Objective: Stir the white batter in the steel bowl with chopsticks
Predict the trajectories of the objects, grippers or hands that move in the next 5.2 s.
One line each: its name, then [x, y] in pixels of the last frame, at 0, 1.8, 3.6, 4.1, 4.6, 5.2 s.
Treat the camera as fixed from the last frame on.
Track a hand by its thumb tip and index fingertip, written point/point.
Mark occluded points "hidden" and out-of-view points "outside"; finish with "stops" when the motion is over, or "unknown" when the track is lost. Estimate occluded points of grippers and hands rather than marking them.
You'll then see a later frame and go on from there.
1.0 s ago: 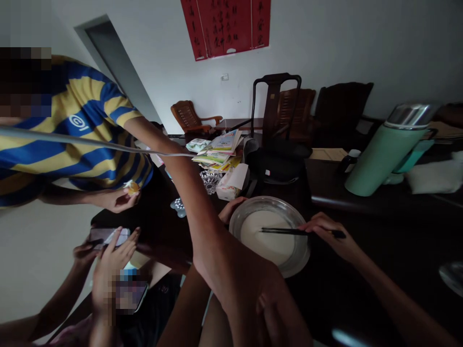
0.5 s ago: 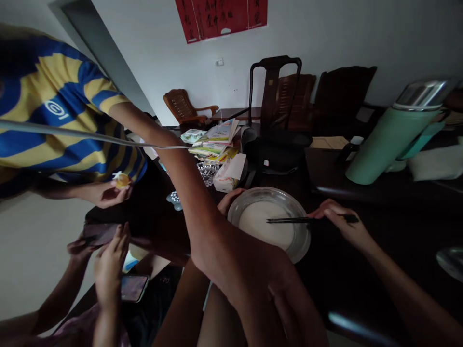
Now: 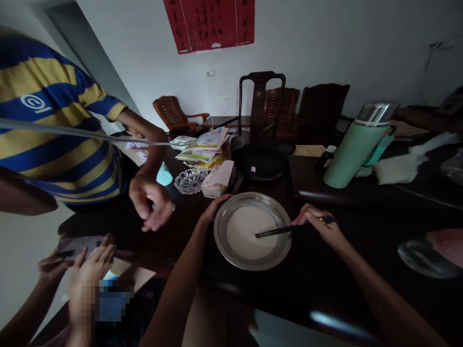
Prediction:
pair of black chopsticks: [294, 227] [279, 221] [280, 225] [283, 220] [293, 220] [285, 227]
right hand: [303, 214]/[297, 227] [288, 216]/[283, 223] [292, 218]/[286, 225] [293, 216]/[287, 222] [301, 211]/[295, 221] [296, 217]/[290, 227]

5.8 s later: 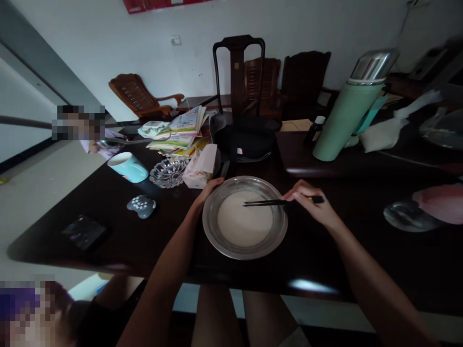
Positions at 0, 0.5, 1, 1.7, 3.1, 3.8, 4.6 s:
pair of black chopsticks: [283, 201] [293, 205] [285, 209] [292, 201] [279, 202] [276, 209] [274, 209]

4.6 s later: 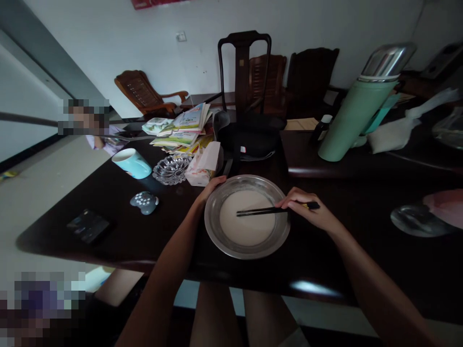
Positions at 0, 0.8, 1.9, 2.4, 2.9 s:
pair of black chopsticks: [277, 209] [279, 206] [286, 211] [279, 208] [282, 204]

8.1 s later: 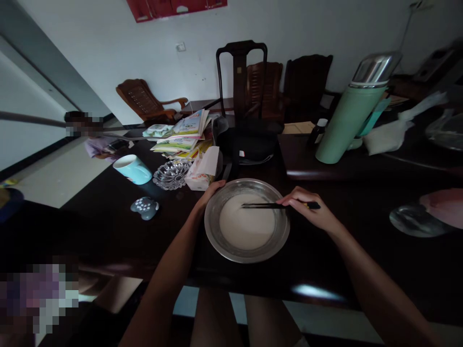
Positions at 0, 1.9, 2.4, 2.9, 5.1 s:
pair of black chopsticks: [281, 205] [279, 206] [296, 204] [292, 210] [286, 205]
right hand: [291, 200]/[286, 207] [289, 202]/[283, 208] [301, 192]/[295, 205] [298, 195]/[292, 208] [293, 198]/[288, 206]

